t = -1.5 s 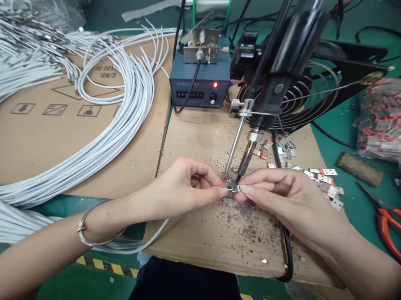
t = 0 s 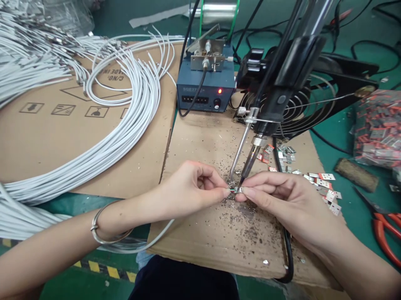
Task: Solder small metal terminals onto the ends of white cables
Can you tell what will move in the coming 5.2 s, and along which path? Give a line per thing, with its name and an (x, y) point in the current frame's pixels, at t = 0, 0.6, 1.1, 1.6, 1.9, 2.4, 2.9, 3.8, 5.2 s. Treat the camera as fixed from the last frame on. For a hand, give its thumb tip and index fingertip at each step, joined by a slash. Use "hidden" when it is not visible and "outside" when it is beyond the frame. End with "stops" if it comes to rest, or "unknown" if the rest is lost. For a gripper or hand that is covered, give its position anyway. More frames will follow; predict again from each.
white cable: (167, 228) (165, 230) (170, 231) (174, 231) (173, 231) (173, 231) (177, 233) (159, 277) (147, 260)
small metal USB terminal: (240, 191) (239, 190) (239, 191) (240, 191) (240, 190) (240, 190) (239, 194) (216, 230) (178, 208)
brown cleaning sponge: (357, 175) (357, 175) (357, 175) (357, 175) (357, 175) (357, 175) (357, 175) (395, 174) (264, 206)
left hand: (232, 195)/(228, 200) (232, 197)/(228, 200) (234, 195)/(228, 200) (237, 195)/(228, 198) (234, 195)/(227, 198) (232, 195)/(228, 198) (232, 198)/(228, 201) (210, 243)/(194, 239) (171, 226)/(162, 222)
right hand: (240, 194)/(239, 190) (238, 196)/(239, 190) (237, 199)/(239, 195) (239, 196)/(241, 195) (238, 198)/(240, 193) (239, 196)/(241, 193) (239, 200)/(241, 200) (360, 170)/(373, 174) (259, 210)/(247, 208)

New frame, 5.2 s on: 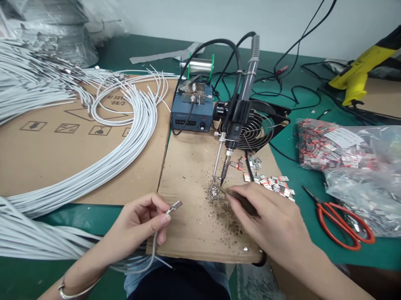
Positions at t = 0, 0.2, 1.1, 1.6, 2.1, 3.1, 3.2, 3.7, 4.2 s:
white cable: (154, 246) (156, 245) (164, 249) (174, 230) (177, 225) stops
small metal USB terminal: (177, 205) (179, 204) (207, 209) (223, 202) (220, 189) stops
brown cleaning sponge: (238, 197) (245, 199) (290, 189) (309, 185) stops
left hand: (173, 217)/(164, 218) (174, 217)/(164, 217) (200, 222)/(194, 224) (222, 204)/(216, 209) (219, 191)/(214, 198) (222, 192)/(215, 198) stops

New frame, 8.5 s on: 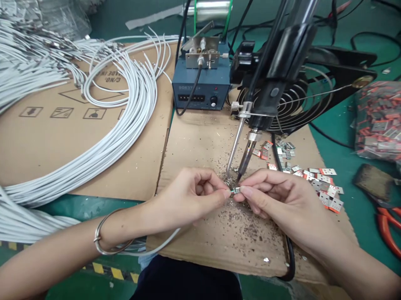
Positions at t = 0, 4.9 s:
white cable: (172, 236) outside
small metal USB terminal: (237, 190) (204, 229)
left hand: (235, 194)/(229, 203) (202, 252)/(193, 254)

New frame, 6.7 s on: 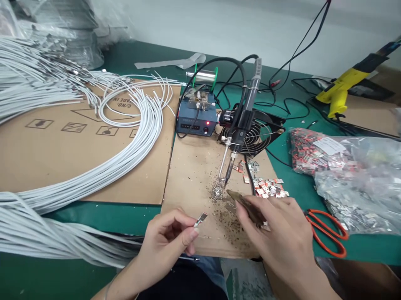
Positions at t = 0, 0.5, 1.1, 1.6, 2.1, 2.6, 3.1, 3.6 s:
white cable: (194, 226) (191, 228) (182, 228) (172, 229) (174, 222) stops
small metal USB terminal: (202, 217) (197, 220) (193, 217) (228, 201) (225, 189) stops
brown cleaning sponge: (247, 208) (243, 201) (298, 197) (308, 195) stops
left hand: (198, 230)/(193, 234) (195, 233)/(187, 237) (187, 232)/(185, 239) (222, 204)/(220, 208) (221, 191)/(219, 198) stops
right hand: (239, 201)/(239, 203) (237, 200)/(237, 203) (280, 200)/(280, 198) (228, 205)/(225, 203) (224, 190)/(226, 193) (226, 188)/(227, 191) stops

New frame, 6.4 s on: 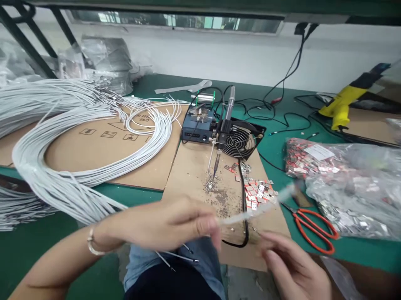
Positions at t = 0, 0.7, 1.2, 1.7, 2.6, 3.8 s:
white cable: (235, 219) (208, 255) (201, 240) (203, 240) (206, 229) (211, 232)
left hand: (193, 176)/(195, 195) (213, 256)/(205, 273) (201, 239)/(198, 258) (200, 242)/(200, 259) (204, 232)/(208, 246) (201, 235)/(213, 236)
right hand: (258, 253)/(252, 237) (212, 247)/(216, 257) (204, 241)/(203, 242) (206, 239)/(204, 245) (211, 233)/(211, 234) (214, 233)/(214, 239)

